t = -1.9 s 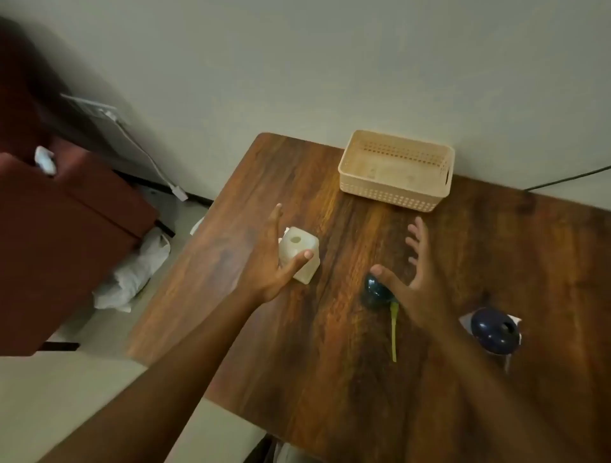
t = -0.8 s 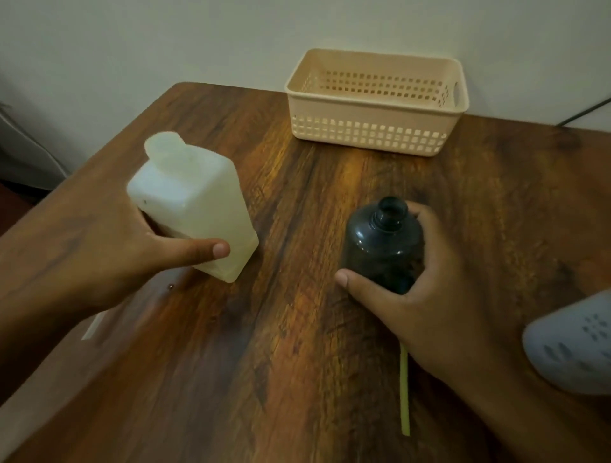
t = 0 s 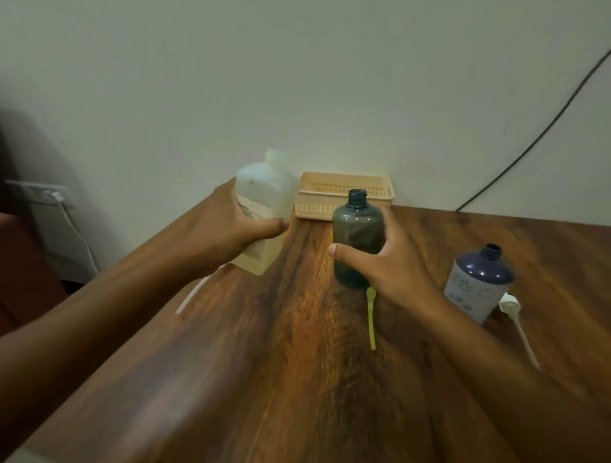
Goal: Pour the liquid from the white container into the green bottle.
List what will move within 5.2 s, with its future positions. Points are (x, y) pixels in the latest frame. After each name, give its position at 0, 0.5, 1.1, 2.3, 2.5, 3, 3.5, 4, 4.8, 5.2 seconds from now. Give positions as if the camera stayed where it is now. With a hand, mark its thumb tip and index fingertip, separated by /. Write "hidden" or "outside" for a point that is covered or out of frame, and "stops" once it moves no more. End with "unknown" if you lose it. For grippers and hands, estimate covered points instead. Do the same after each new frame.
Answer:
white translucent container: (264, 210) (291, 199) (302, 208) (302, 198) (304, 195) (307, 191) (307, 189) (311, 185) (320, 178) (323, 176)
dark green bottle: (358, 239) (390, 222) (384, 230) (381, 235) (383, 235) (383, 237) (382, 237) (385, 236) (392, 233) (394, 231)
left hand: (287, 220)/(276, 182) (311, 236)/(302, 169) (317, 245)/(313, 177) (311, 240)/(315, 162) (311, 235)/(320, 160) (311, 234)/(325, 159) (310, 233)/(328, 159) (311, 228)/(332, 155) (320, 220)/(343, 149) (322, 217)/(346, 148)
right hand: (330, 247)/(352, 206) (354, 238)/(372, 185) (353, 248)/(366, 193) (348, 253)/(368, 196) (347, 253)/(374, 193) (345, 254)/(375, 197) (346, 250)/(375, 197) (349, 250)/(381, 196) (356, 245)/(386, 192) (356, 241)/(387, 192)

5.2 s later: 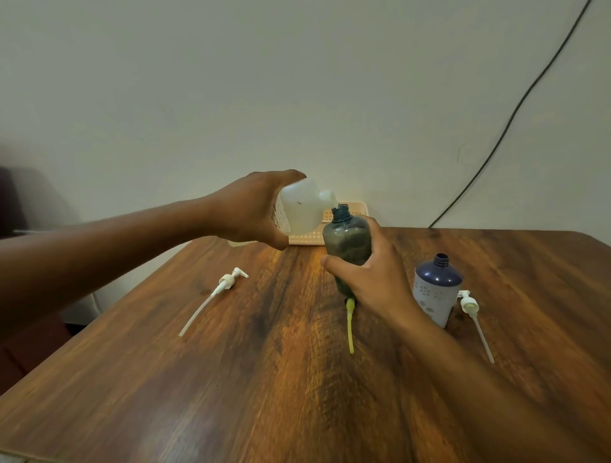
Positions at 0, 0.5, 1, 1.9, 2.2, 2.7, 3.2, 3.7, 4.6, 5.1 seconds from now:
white translucent container: (294, 208) (295, 204) (294, 201) (293, 199) (292, 199) (293, 197) stops
left hand: (295, 241)/(311, 185) (293, 237)/(311, 180) (293, 234)/(310, 178) (289, 236)/(308, 179) (287, 235)/(307, 178) (287, 234)/(307, 175) (288, 233)/(308, 174) (288, 233)/(308, 176) (285, 231)/(307, 170) (285, 231)/(307, 171)

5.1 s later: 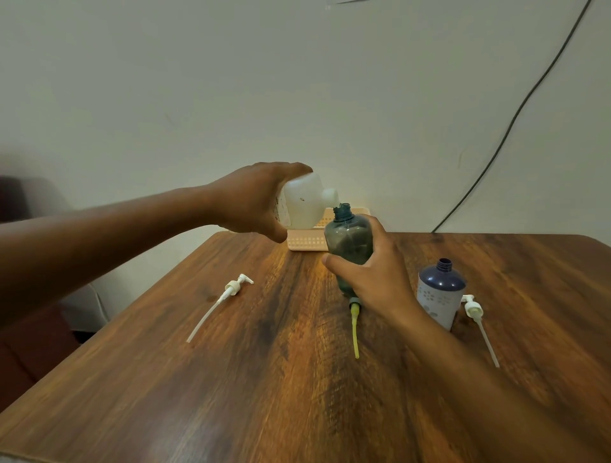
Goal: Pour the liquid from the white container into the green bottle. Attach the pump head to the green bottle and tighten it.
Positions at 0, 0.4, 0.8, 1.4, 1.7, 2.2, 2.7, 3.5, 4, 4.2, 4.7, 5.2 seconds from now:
white translucent container: (296, 202) (296, 201) (294, 200) (295, 202) (294, 212) (279, 240) (275, 280) stops
dark green bottle: (348, 245) (348, 245) (347, 244) (347, 242) (346, 242) (338, 243) (342, 252) (378, 264) (413, 286) (420, 291) (417, 299) (383, 271)
dark pump head with yellow tube: (355, 307) (355, 307) (355, 307) (355, 307) (355, 307) (355, 307) (355, 307) (355, 307) (355, 307) (355, 307) (348, 314) (336, 289)
left hand: (290, 238)/(311, 179) (288, 237)/(311, 178) (287, 236)/(310, 176) (295, 237)/(311, 179) (300, 239)/(307, 183) (308, 248)/(293, 208) (296, 289)/(278, 252) (300, 216)/(272, 173) (389, 252)/(379, 221) (387, 284)/(379, 261) (360, 294)/(356, 290) (348, 271)/(347, 258)
right hand: (323, 257)/(349, 215) (322, 255)/(349, 214) (321, 255)/(346, 213) (319, 251)/(345, 212) (318, 246)/(348, 207) (309, 245)/(337, 210) (314, 253)/(344, 220) (348, 265)/(378, 229) (381, 289)/(414, 247) (387, 297)/(420, 254) (387, 303)/(420, 262) (353, 275)/(383, 236)

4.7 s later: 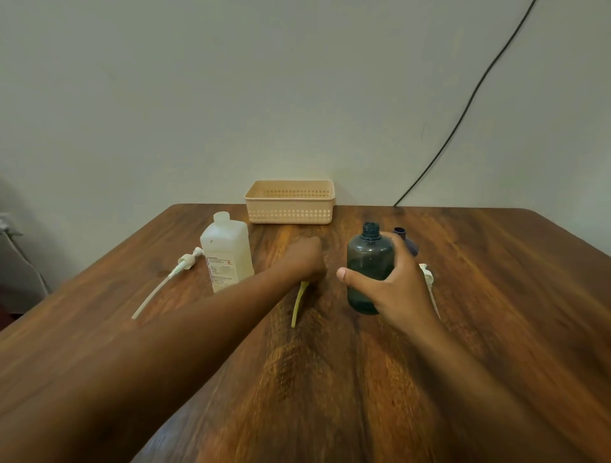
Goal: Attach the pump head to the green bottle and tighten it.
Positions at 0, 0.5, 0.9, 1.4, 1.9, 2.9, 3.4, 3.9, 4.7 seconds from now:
dark green bottle: (369, 266) (337, 239) (294, 208) (271, 199) (276, 187) (288, 174) (292, 173) stops
dark pump head with yellow tube: (305, 284) (292, 259) (259, 151) outside (253, 34) (272, 98) (280, 100) (290, 105) (284, 92)
left hand: (320, 265)/(315, 261) (306, 242)/(306, 229) (274, 147)/(272, 122) outside (270, 36)/outside (290, 115)/(281, 79) (298, 99)/(282, 109) (288, 122)/(302, 114) (303, 113)/(295, 108)
right hand: (340, 271)/(373, 230) (305, 243)/(337, 203) (261, 211)/(299, 166) (237, 204)/(274, 161) (246, 190)/(282, 146) (258, 172)/(293, 139) (264, 169)/(300, 135) (266, 170)/(301, 141) (263, 166)/(297, 133)

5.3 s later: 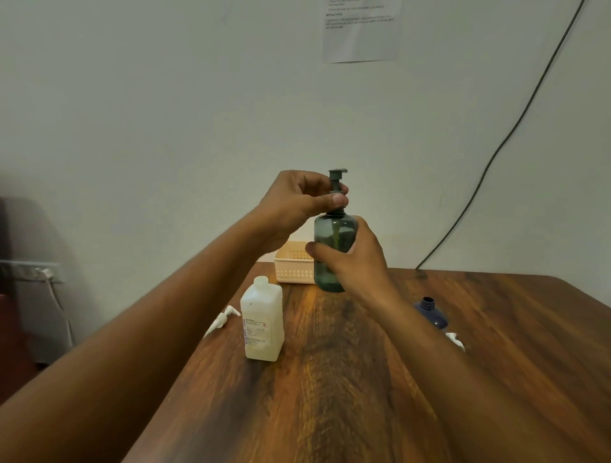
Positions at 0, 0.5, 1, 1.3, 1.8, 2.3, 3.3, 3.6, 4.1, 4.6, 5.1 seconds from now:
dark green bottle: (334, 246) (335, 247) (331, 250) (328, 255) (334, 252) (334, 252) (333, 253) (333, 251) (334, 255) (340, 267) (326, 257)
dark pump head with yellow tube: (336, 193) (335, 192) (334, 198) (333, 197) (333, 195) (335, 197) (336, 199) (334, 192) (333, 197) (337, 200) (316, 204)
left hand: (338, 198)/(341, 192) (339, 200)/(338, 192) (333, 204)/(340, 198) (339, 202)/(341, 202) (340, 199)/(347, 196) (332, 193)/(347, 197) (325, 201)/(345, 198) (339, 202)/(339, 197) (349, 209)/(339, 206) (340, 215)/(347, 213) (331, 215)/(322, 208)
right hand: (309, 244)/(337, 214) (309, 244)/(336, 213) (306, 248)/(331, 221) (303, 252)/(329, 224) (308, 251)/(334, 218) (308, 248)/(333, 218) (309, 250)/(333, 221) (308, 246)/(333, 216) (309, 252)/(335, 218) (316, 267)/(325, 236) (297, 260)/(325, 234)

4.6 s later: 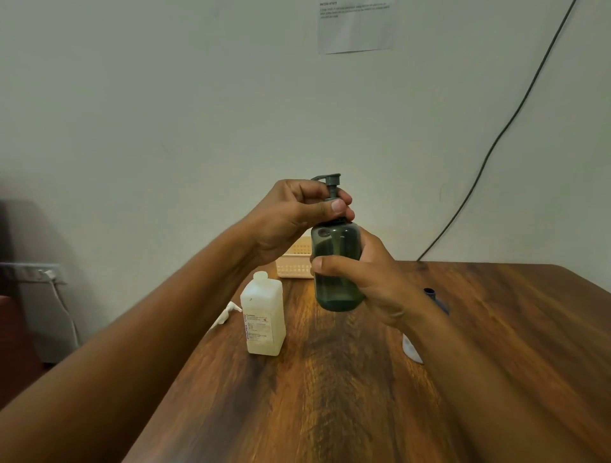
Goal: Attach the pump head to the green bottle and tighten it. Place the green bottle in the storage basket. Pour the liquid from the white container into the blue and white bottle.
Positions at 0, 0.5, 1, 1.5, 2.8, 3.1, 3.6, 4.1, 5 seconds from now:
white translucent container: (264, 314) (264, 314) (264, 314) (264, 314) (264, 314) (264, 314) (264, 314) (264, 314) (291, 309)
dark green bottle: (337, 260) (324, 250) (301, 234) (289, 223) (289, 243) stops
dark pump head with yellow tube: (333, 193) (313, 198) (302, 187) (288, 190) (290, 225) stops
left hand: (337, 207)/(344, 206) (329, 208)/(319, 202) (310, 193)/(289, 181) (266, 214)/(250, 191) (275, 246)/(268, 224) (271, 242)/(264, 221) (254, 230)/(242, 202) (279, 296)/(253, 243) (313, 319)/(290, 286)
right hand: (313, 260)/(323, 230) (295, 254)/(323, 227) (283, 226)/(308, 208) (276, 219)/(291, 202) (285, 247)/(293, 231) (282, 240)/(296, 230) (275, 234)/(295, 209) (287, 281)/(309, 230) (383, 292)/(409, 239)

